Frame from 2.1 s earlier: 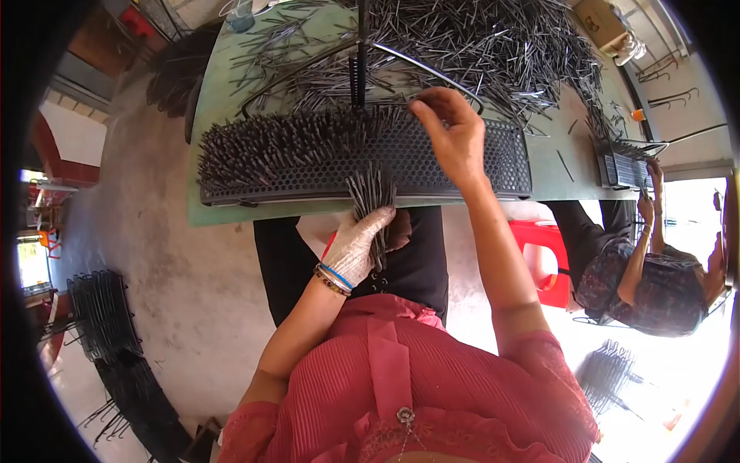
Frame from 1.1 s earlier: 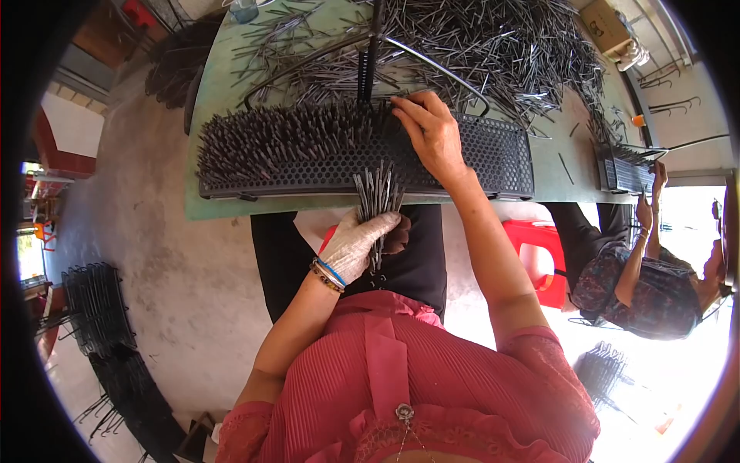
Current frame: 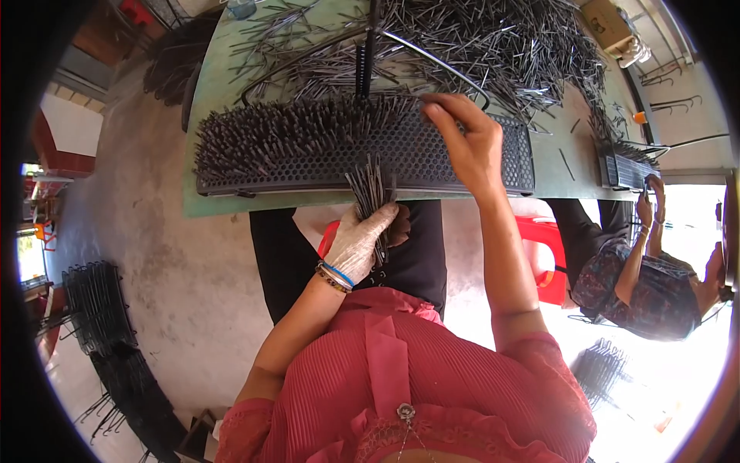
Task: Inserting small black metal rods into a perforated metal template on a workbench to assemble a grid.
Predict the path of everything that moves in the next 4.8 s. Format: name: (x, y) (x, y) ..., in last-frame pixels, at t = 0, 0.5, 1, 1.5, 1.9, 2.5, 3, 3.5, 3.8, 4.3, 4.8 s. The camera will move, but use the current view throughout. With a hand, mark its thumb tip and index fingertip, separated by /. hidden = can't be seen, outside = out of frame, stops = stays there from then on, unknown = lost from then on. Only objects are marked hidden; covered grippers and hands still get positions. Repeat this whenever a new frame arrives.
bundle of thin black metal rods: (371, 197) (372, 196) (371, 197) (371, 195) (370, 195) (365, 197) (352, 199) (338, 200) (332, 203) (318, 211) (317, 213)
left hand: (390, 206)/(397, 207) (390, 205)/(397, 208) (388, 208)/(397, 206) (386, 208)/(396, 207) (385, 205)/(392, 205) (380, 206)/(388, 208) (368, 211)/(377, 213) (351, 212)/(361, 211) (343, 213)/(355, 216) (324, 216)/(335, 218) (323, 218)/(337, 221)
right hand: (429, 110)/(427, 99) (410, 104)/(403, 91) (397, 101)/(395, 89) (390, 108)/(388, 95) (390, 104)/(387, 92) (378, 121)/(376, 108) (384, 123)/(385, 110) (360, 164)/(361, 165) (358, 165)/(363, 168) (352, 118)/(353, 117) (297, 129)/(299, 119)

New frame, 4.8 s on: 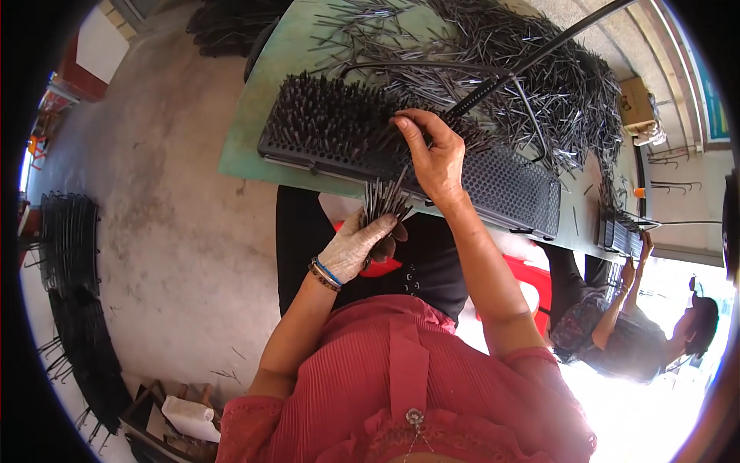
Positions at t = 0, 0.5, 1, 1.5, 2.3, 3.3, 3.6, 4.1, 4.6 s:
bundle of thin black metal rods: (382, 208) (382, 207) (381, 209) (376, 210) (379, 202) (383, 207) (380, 208) (386, 190) (403, 209)
left hand: (391, 215)/(396, 221) (392, 213)/(396, 221) (388, 215)/(394, 222) (386, 214)/(392, 224) (391, 211)/(394, 213) (400, 220)/(398, 225) (397, 219)/(397, 219) (440, 204)/(438, 197) (436, 229)/(430, 216)
right hand: (398, 123)/(401, 114) (392, 131)/(393, 122) (383, 140)/(386, 131) (406, 147)/(412, 135) (403, 129)/(408, 109) (386, 144)/(384, 134) (389, 139)/(383, 122) (442, 178)/(399, 170) (429, 217)/(403, 204)

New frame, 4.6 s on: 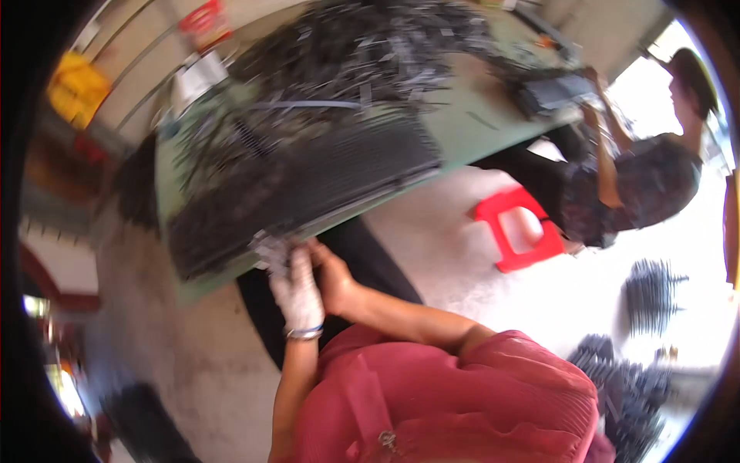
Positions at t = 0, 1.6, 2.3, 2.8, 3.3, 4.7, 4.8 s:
left hand: (300, 250)/(297, 242) (280, 250)/(288, 247) (285, 255)/(293, 252) (288, 257)/(296, 255) (281, 250)/(293, 245) stops
right hand: (309, 241)/(285, 247) (265, 179)/(263, 170) (259, 193)/(254, 181) (258, 203)/(248, 192) (275, 220)/(278, 213) (264, 195)/(257, 188) (264, 185)/(259, 177)

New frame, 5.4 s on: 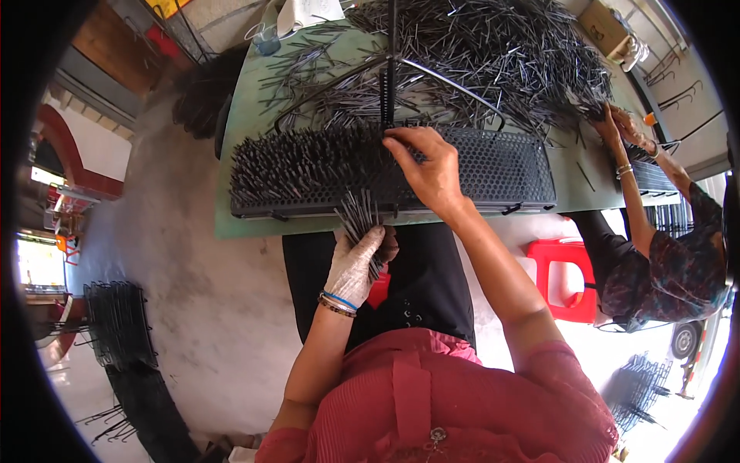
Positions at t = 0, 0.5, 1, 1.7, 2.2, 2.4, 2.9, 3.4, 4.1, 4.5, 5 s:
bundle of thin black metal rods: (362, 222) (360, 224) (354, 228) (345, 231) (348, 235) (349, 235) (351, 238) (347, 233) (352, 233) (353, 226) (347, 236)
left hand: (377, 227)/(378, 225) (375, 230)/(376, 228) (367, 232)/(379, 232) (354, 233)/(364, 237) (359, 237)/(366, 234) (360, 237)/(368, 233) (359, 240)/(372, 241) (358, 237)/(371, 239) (361, 231)/(376, 232) (364, 228)/(370, 224) (352, 229)/(356, 221)
right hand: (390, 142)/(391, 130) (371, 160)/(374, 150) (366, 211)/(372, 203) (334, 157)/(335, 144) (347, 157)/(346, 143) (347, 162)/(346, 148) (343, 169)/(340, 153) (348, 177)/(350, 161) (369, 213)/(373, 210) (371, 146)/(375, 139) (332, 174)/(344, 167)

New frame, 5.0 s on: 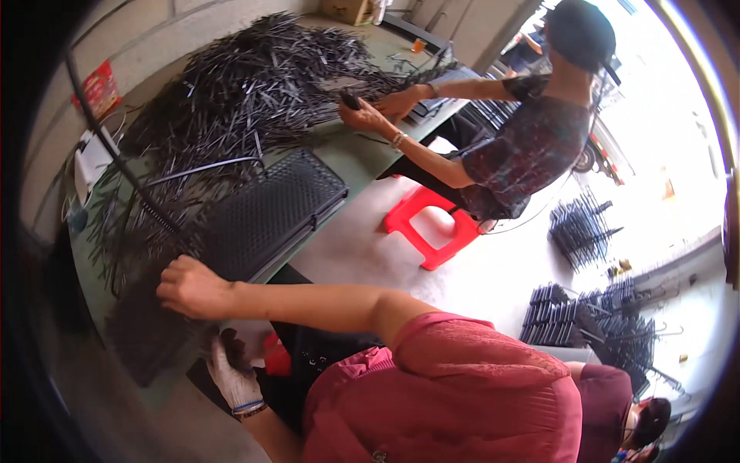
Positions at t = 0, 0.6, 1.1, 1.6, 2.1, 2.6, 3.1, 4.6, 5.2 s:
bundle of thin black metal rods: (217, 345) (216, 353) (214, 340) (213, 336) (210, 336) (210, 336) (202, 341) (212, 361) (207, 367)
left hand: (215, 338)/(216, 328) (209, 349)/(216, 339) (218, 337)/(225, 330) (217, 334)/(224, 324) (215, 335)/(224, 325) (215, 335)/(226, 329) (204, 338)/(225, 338) (212, 353)/(225, 349) (213, 357)/(219, 351)
right hand: (169, 309)/(171, 298) (170, 323)/(171, 313) (175, 300)/(169, 292) (177, 293)/(173, 284) (174, 280)/(170, 273) (178, 291)/(171, 281) (181, 300)/(183, 294) (161, 308)/(150, 299) (167, 315)/(149, 311)

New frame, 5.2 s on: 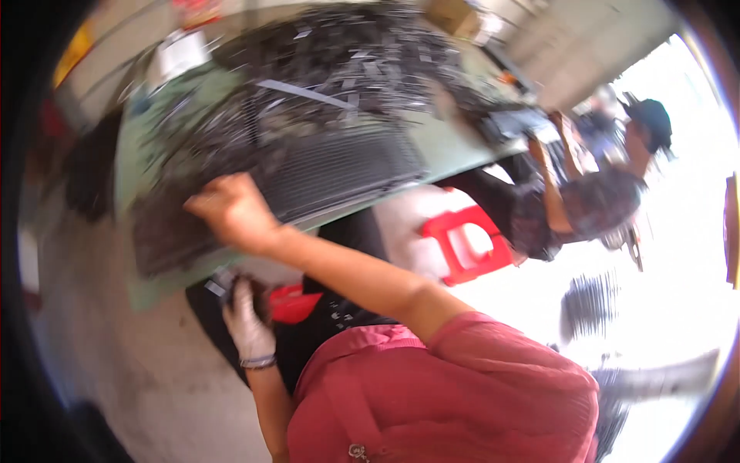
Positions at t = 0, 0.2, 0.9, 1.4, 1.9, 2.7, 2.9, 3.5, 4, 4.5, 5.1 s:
bundle of thin black metal rods: (229, 289) (225, 284) (246, 244) (304, 224) (292, 230) (293, 236) (284, 237) (288, 225) (284, 227) (279, 224) (278, 234)
left hand: (241, 282)/(249, 279) (231, 273)/(243, 279) (271, 243)/(263, 236) (317, 216)/(327, 220) (302, 226)/(314, 228) (303, 231)/(307, 239) (289, 235)/(296, 238) (298, 228)/(303, 232) (294, 232)/(302, 234) (284, 226)/(298, 230) (285, 236)/(294, 236)
right hand: (211, 219)/(194, 205) (211, 216)/(195, 200) (272, 187)/(266, 173) (337, 145)/(346, 120) (286, 158)/(287, 134) (284, 170)/(278, 152) (271, 177)/(271, 161) (270, 166)/(277, 157) (271, 162)/(281, 155) (283, 201)/(289, 195) (288, 197)/(286, 196)

